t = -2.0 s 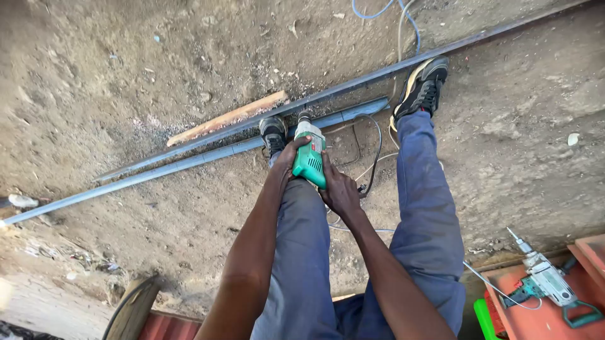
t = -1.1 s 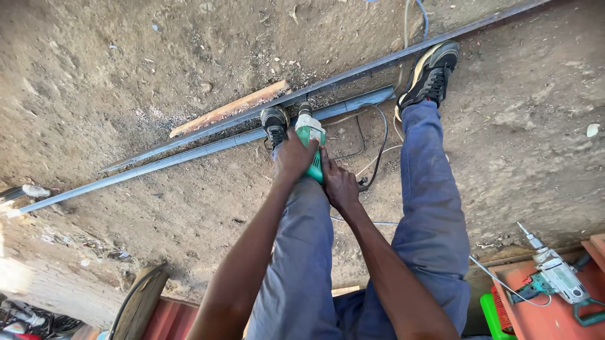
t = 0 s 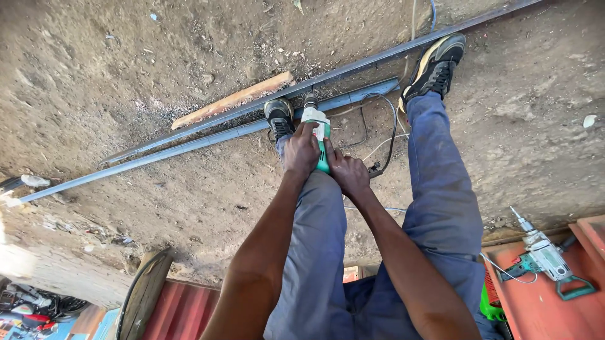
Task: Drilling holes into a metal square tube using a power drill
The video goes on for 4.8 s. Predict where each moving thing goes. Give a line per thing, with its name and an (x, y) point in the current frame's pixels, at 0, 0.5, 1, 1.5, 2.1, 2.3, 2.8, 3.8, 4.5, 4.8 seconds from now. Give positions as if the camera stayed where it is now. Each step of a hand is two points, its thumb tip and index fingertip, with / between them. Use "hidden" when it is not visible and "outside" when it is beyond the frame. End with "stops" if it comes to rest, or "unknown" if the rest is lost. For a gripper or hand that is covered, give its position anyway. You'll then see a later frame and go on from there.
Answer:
left hand: (313, 138)/(320, 128) (305, 131)/(314, 121) (306, 126)/(316, 117) (308, 124)/(317, 115) (301, 127)/(306, 116) (317, 130)/(301, 116) (330, 133)/(297, 128) (336, 129)/(306, 126) stops
right hand: (337, 164)/(327, 139) (332, 160)/(323, 133) (335, 159)/(327, 137) (340, 152)/(333, 136) (324, 155)/(318, 141) (325, 161)/(322, 142) (332, 164)/(333, 161) (331, 163)/(329, 142) (334, 163)/(332, 149) (334, 164)/(331, 142)

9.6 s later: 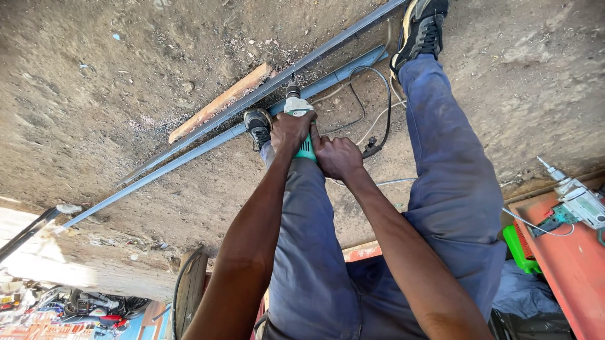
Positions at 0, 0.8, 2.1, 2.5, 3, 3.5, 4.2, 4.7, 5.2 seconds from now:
green and silver power drill: (300, 123) (303, 111) (279, 144) (279, 143) (280, 140) (277, 139) (280, 136) (274, 142) (273, 142)
left hand: (315, 115)/(287, 121) (315, 133)/(285, 135) (297, 135)/(269, 137) (294, 135)/(268, 137) (296, 132)/(269, 134) (293, 131)/(269, 133) (293, 125)/(271, 130) (289, 136)/(265, 133) (288, 133)/(263, 129)
right hand: (322, 153)/(318, 139) (315, 178)/(310, 162) (297, 181)/(299, 165) (298, 180)/(299, 161) (300, 176)/(299, 153) (297, 175)/(296, 156) (299, 152)/(290, 138) (292, 167)/(285, 148) (287, 170)/(287, 160)

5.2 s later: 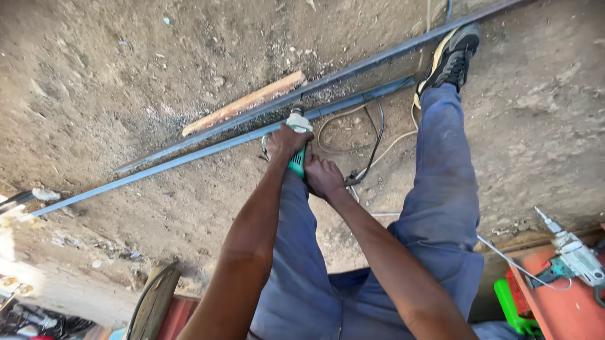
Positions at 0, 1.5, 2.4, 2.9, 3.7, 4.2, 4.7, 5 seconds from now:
green and silver power drill: (299, 142) (305, 137) (305, 135) stops
right hand: (309, 170)/(310, 161) (319, 179)/(321, 148) (318, 173)/(323, 158) (318, 174)/(321, 154) (320, 170)/(323, 154) stops

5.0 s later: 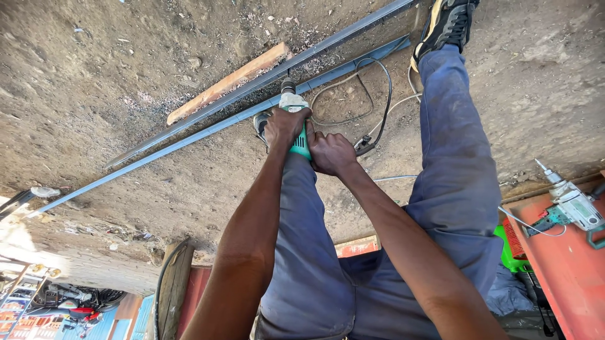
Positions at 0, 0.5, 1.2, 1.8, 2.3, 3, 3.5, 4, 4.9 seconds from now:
green and silver power drill: (295, 118) (295, 118) (295, 117) (294, 119) (293, 118) (279, 148) (274, 141) (275, 139) (279, 136)
left hand: (310, 112)/(281, 115) (310, 112)/(281, 115) (311, 111)/(284, 116) (311, 114)/(288, 117) (309, 109)/(284, 110) (293, 143)/(265, 140) (286, 137)/(260, 136) (287, 136)/(262, 135) (291, 127)/(267, 129)
right hand: (314, 156)/(314, 136) (314, 154)/(313, 134) (314, 151)/(310, 123) (313, 144)/(306, 121) (311, 140)/(305, 116) (303, 181)/(293, 150) (297, 166)/(290, 141) (299, 167)/(292, 142) (303, 168)/(294, 135)

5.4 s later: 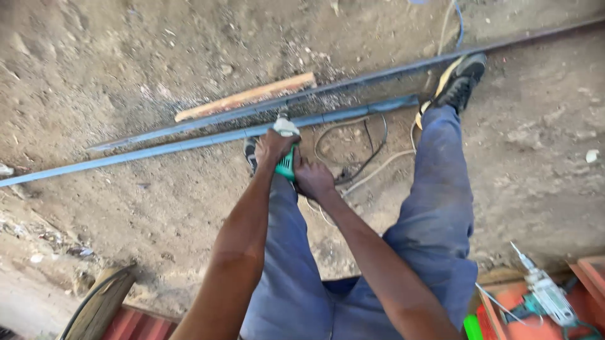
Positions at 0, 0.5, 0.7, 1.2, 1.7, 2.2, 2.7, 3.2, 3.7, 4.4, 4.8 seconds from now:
left hand: (302, 138)/(281, 137) (293, 150)/(269, 145) (297, 149)/(271, 144) (299, 144)/(272, 142) (295, 140)/(270, 137) (296, 140)/(269, 133) (296, 139)/(273, 135) (295, 139)/(273, 134) (297, 136)/(273, 134) stops
right hand: (301, 175)/(296, 146) (294, 194)/(294, 163) (296, 190)/(295, 160) (298, 186)/(297, 156) (293, 178)/(292, 151) (294, 179)/(293, 153) (299, 182)/(298, 153) (297, 182)/(297, 152) stops

